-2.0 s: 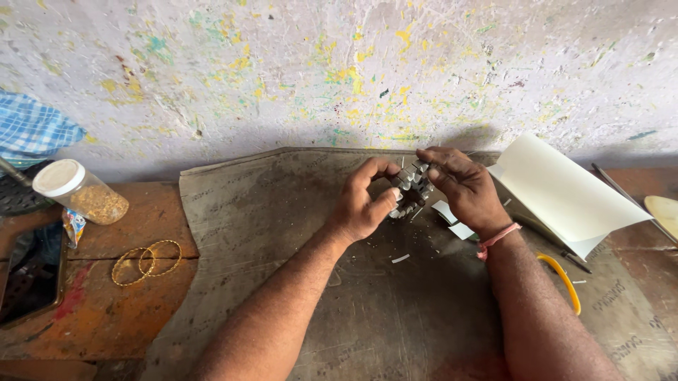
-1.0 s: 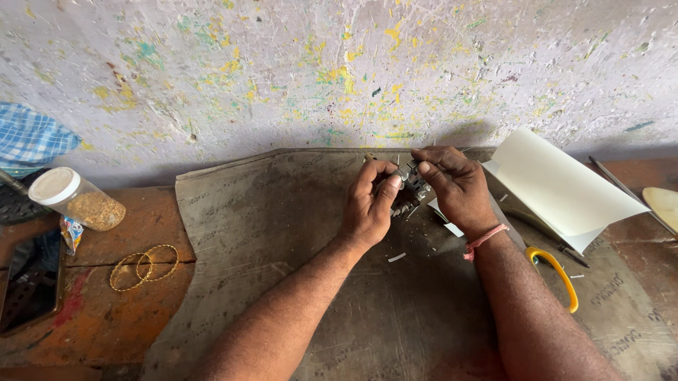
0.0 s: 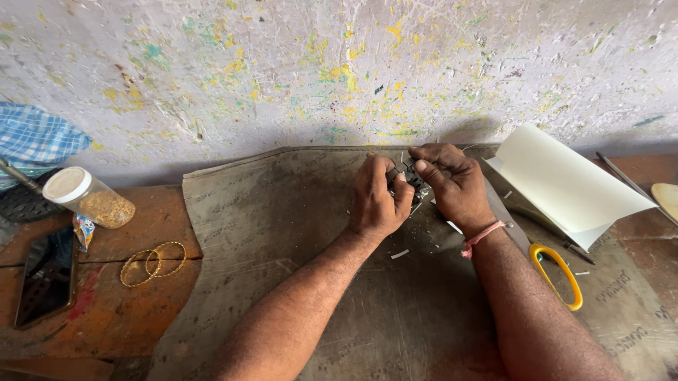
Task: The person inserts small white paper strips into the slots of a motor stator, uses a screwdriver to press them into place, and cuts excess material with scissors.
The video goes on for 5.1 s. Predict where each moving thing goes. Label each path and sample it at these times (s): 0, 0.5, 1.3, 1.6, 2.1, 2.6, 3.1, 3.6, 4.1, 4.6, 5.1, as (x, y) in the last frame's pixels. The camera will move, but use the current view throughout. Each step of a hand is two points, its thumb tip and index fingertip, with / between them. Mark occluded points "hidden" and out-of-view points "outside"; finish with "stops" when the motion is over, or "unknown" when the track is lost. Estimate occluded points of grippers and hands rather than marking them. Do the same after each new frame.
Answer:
round metal motor stator: (411, 184) (412, 184) (414, 182) (414, 183) (410, 183) (409, 184) (411, 184) (415, 187) (408, 188) (385, 183) (385, 183)
left hand: (400, 178)/(391, 173) (399, 176)/(390, 172) (396, 176)/(388, 171) (396, 176)/(386, 171) (396, 173)/(386, 170) (397, 172)/(386, 171) (404, 179)/(393, 165) (399, 174)/(388, 172) (390, 172)/(380, 171) (366, 154)/(366, 163) (368, 155)/(365, 152)
right hand: (417, 166)/(413, 153) (418, 166)/(414, 154) (415, 168)/(412, 155) (414, 168)/(410, 155) (414, 168)/(411, 155) (414, 170)/(412, 155) (420, 164)/(417, 152) (416, 168)/(414, 154) (410, 171)/(411, 149) (394, 191)/(400, 178) (400, 180)/(401, 178)

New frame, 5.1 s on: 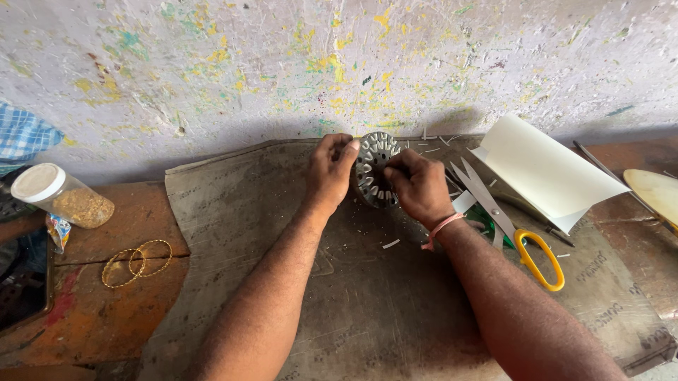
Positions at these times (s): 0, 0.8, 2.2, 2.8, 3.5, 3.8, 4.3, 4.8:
round metal motor stator: (377, 169) (373, 182) (369, 210) stops
yellow-handled scissors: (512, 231) (512, 231) (512, 231) (488, 226) (516, 192) (499, 199) (500, 203) (502, 206)
longer white paper strip: (463, 202) hidden (393, 163) (386, 152) (449, 207) (433, 243) stops
short white paper strip: hidden (428, 199) (428, 199) (428, 199) (428, 199) (441, 202) (443, 188) (445, 174)
left hand: (356, 145)/(352, 142) (357, 143)/(352, 138) (401, 177)/(395, 182) (384, 164)/(385, 144) (425, 212)/(431, 206) (424, 203)/(438, 192) (433, 194)/(431, 191) (437, 183)/(445, 162)
right hand: (388, 169)/(389, 167) (435, 188)/(442, 178) (431, 198)/(439, 183) (485, 263)/(506, 233) (503, 241)/(528, 198) (496, 248)/(509, 200) stops

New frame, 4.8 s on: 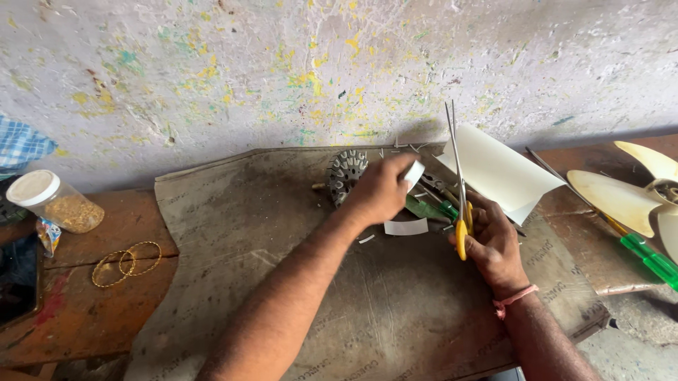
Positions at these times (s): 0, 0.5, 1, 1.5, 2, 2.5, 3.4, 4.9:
yellow-handled scissors: (462, 199) (453, 198) (447, 202) (415, 204) (405, 208) stops
short white paper strip: (414, 174) (394, 143) (390, 143) (381, 130) (384, 134) stops
left hand: (408, 182)/(413, 164) (394, 138)/(394, 143) (385, 141)/(382, 132) (373, 134)/(373, 123) (377, 137)/(377, 129) stops
right hand: (459, 234)/(466, 194) (456, 242)/(460, 196) (453, 250)/(453, 202) (436, 254)/(422, 210) (420, 260)/(415, 214) stops

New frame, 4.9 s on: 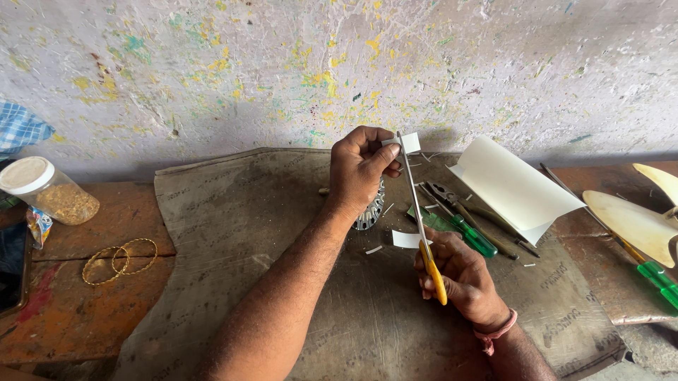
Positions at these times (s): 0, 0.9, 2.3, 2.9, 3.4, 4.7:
yellow-handled scissors: (421, 226) (423, 227) (425, 227) (463, 218) (471, 223) (471, 223)
short white paper strip: (400, 144) (401, 143) (389, 145) (414, 174) (414, 170) (418, 261)
left hand: (394, 146)/(393, 141) (397, 148)/(395, 146) (389, 146)/(383, 148) (419, 181)/(407, 179) (418, 169)/(421, 164) (412, 256)/(418, 228)
right hand: (426, 278)/(423, 230) (439, 280)/(426, 232) (452, 277)/(435, 237) (470, 248)/(477, 235) (421, 248)/(419, 217) (422, 258)/(419, 247)

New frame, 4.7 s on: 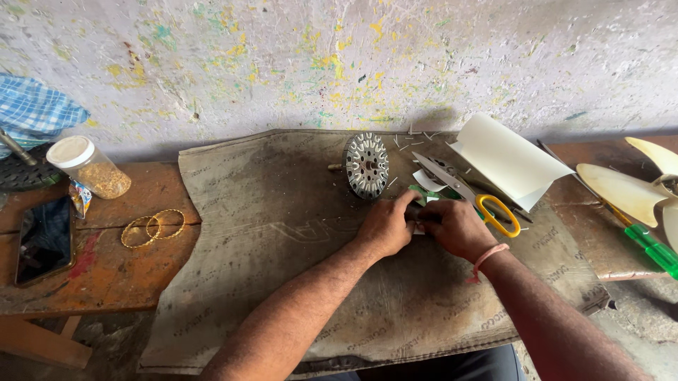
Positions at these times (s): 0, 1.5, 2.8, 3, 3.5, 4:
yellow-handled scissors: (471, 196) (471, 196) (458, 206) (478, 187) (526, 249) (513, 265)
left hand: (412, 223)/(418, 198) (406, 225)/(414, 207) (405, 232)/(410, 222) (407, 233)/(409, 224) (420, 233)/(417, 194) (411, 238)/(421, 195)
right hand: (422, 224)/(419, 215) (425, 230)/(418, 225) (435, 167)/(436, 161) (449, 147)/(446, 142) (452, 219)/(450, 218) (439, 231)/(444, 231)

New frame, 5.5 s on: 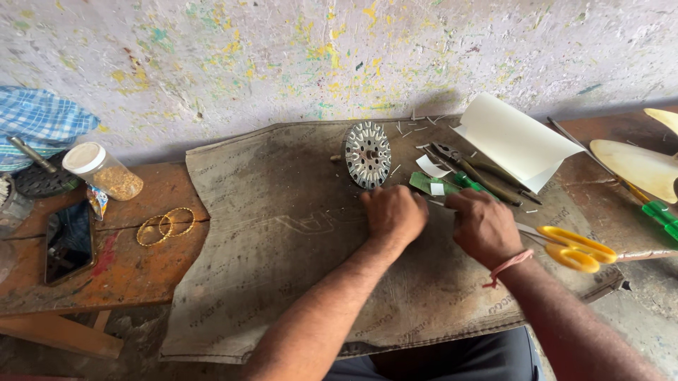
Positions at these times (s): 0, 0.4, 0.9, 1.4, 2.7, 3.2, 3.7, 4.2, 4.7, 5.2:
yellow-handled scissors: (530, 234) (509, 232) (510, 228) (516, 235) (512, 223) stops
left hand: (418, 197)/(407, 205) (399, 221)/(414, 186) (399, 223)/(411, 192) (397, 219)/(411, 198) (409, 206)/(428, 203) (417, 212)/(418, 208) (415, 208)/(413, 196) (414, 215)/(414, 191) (408, 213)/(408, 205) (407, 215)/(409, 210)
right hand: (461, 214)/(448, 205) (445, 226)/(422, 209) (445, 224)/(421, 209) (447, 233)/(423, 218) (438, 224)/(438, 218) (443, 221)/(442, 209) (431, 214)/(428, 203) (421, 214)/(418, 207) (422, 215)/(422, 210) (426, 214)/(421, 212)

